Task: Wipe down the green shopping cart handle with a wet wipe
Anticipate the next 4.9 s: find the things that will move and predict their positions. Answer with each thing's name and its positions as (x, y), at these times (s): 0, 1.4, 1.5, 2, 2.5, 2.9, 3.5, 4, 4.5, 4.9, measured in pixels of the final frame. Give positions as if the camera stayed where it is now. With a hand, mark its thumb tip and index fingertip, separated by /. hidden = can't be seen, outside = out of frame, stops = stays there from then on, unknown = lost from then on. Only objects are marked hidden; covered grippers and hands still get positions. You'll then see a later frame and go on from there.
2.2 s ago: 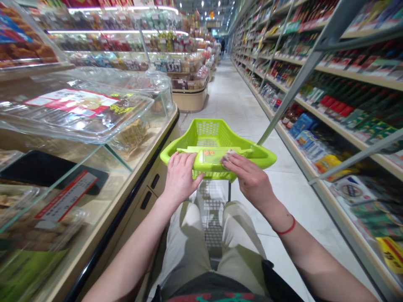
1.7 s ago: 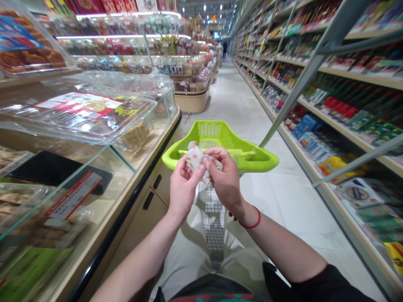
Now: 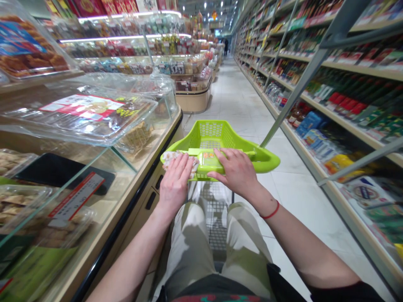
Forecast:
white patterned wet wipe: (178, 161) (181, 164) (171, 161) (187, 163) (169, 158) (184, 162) (188, 160) (194, 156) (183, 165) (164, 158)
left hand: (180, 174)/(193, 158) (182, 180)/(198, 161) (172, 175)/(185, 156) (196, 183)/(209, 161) (162, 173)/(173, 151) (194, 181)/(205, 161) (196, 176)/(208, 158) (195, 162)/(207, 151) (188, 185)/(202, 166) (167, 177)/(174, 153)

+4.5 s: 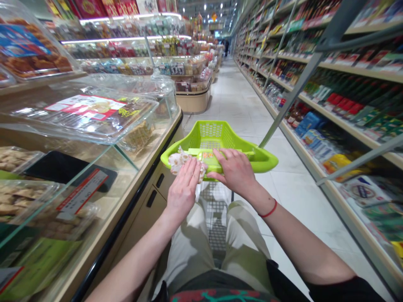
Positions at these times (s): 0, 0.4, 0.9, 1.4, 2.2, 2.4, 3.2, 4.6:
white patterned wet wipe: (184, 163) (166, 156) (172, 158) (182, 162) (186, 162) (183, 161) (180, 164) (205, 152)
left hand: (188, 182)/(202, 164) (168, 175)/(175, 151) (173, 174)/(182, 154) (191, 181)/(199, 161) (196, 180)/(206, 161) (184, 177)/(198, 160) (183, 183)/(193, 165) (197, 157)/(214, 149)

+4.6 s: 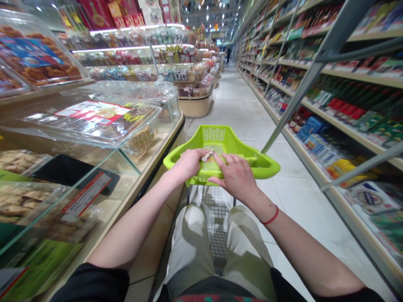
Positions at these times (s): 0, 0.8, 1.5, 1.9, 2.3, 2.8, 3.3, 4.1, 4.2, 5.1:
white patterned wet wipe: (207, 156) (174, 167) (182, 168) (185, 171) (188, 172) (185, 164) (190, 172) (193, 191) (195, 191) (191, 167)
left hand: (199, 161)/(215, 153) (175, 186)/(189, 171) (185, 179)/(191, 166) (180, 176)/(182, 164) (184, 180)/(190, 169) (173, 171)/(174, 165) (186, 179)/(181, 175) (197, 191)/(200, 192) (193, 189)/(195, 189) (189, 179)/(191, 167)
right hand: (208, 180)/(215, 155) (206, 180)/(216, 155) (199, 168)/(194, 156) (199, 172)/(195, 175) (194, 178)/(188, 163) (195, 164)/(195, 159) (195, 163)/(198, 155) (190, 200)/(188, 192) (192, 197)/(191, 191) (204, 181)/(209, 153)

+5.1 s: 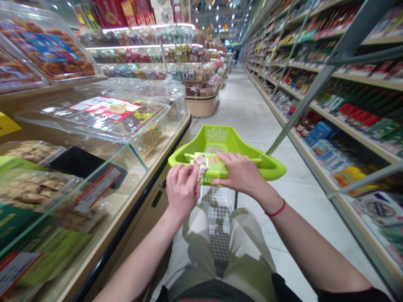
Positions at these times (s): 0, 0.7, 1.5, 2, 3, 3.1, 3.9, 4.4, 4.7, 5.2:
white patterned wet wipe: (200, 166) (181, 162) (182, 164) (202, 168) (198, 185) (200, 186) (204, 171) (193, 169) (194, 165) (177, 166)
left hand: (197, 178)/(200, 166) (176, 178)/(183, 164) (177, 180)/(183, 166) (201, 189)/(211, 176) (206, 193)/(204, 170) (207, 195)/(205, 173) (197, 176)/(204, 162) (184, 180)/(194, 166) (190, 183)/(199, 167) (175, 178)/(177, 164)
right hand: (211, 181)/(217, 153) (212, 180)/(218, 154) (213, 182)/(217, 155) (213, 181)/(219, 155) (214, 187)/(199, 182) (213, 187)/(201, 184) (216, 181)/(223, 153) stops

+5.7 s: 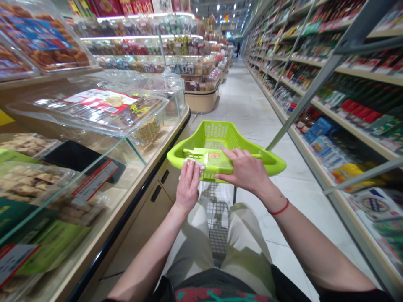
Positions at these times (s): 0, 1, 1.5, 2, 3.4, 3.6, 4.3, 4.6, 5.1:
white patterned wet wipe: (194, 166) (204, 167) (209, 155) (212, 162) (172, 156) (178, 160) (169, 154) (178, 159) (177, 153)
left hand: (192, 181)/(200, 170) (199, 184)/(210, 170) (206, 163)/(213, 152) (217, 181)/(228, 164) (173, 174)/(170, 153) (181, 178)/(178, 158) (171, 168)/(165, 148) (177, 176)/(178, 154) (168, 172)/(177, 148)

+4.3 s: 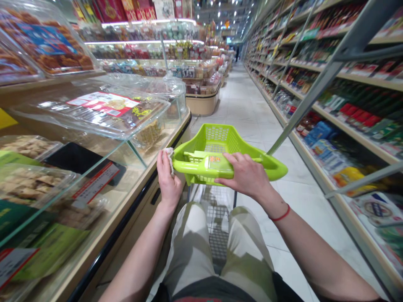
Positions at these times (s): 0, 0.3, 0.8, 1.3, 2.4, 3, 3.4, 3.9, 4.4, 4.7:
white patterned wet wipe: (169, 157) (178, 162) (178, 155) (177, 148) (205, 166) (206, 163) (219, 168) (194, 170) (221, 171) (196, 170)
left hand: (172, 171)/(166, 151) (177, 179)/(179, 157) (168, 175)/(178, 150) (170, 163)/(179, 148) (196, 187)/(209, 165) (197, 171)/(207, 155) (221, 190)/(234, 174) (190, 185)/(200, 172) (218, 188)/(229, 178) (192, 184)/(200, 172)
right hand: (216, 178)/(224, 155) (216, 179)/(225, 156) (217, 178)/(225, 156) (216, 178)/(225, 155) (215, 176)/(224, 156) (214, 177)/(224, 156) (224, 170)/(224, 155) (216, 178)/(223, 155) (225, 176)/(225, 155) (218, 179)/(225, 155)

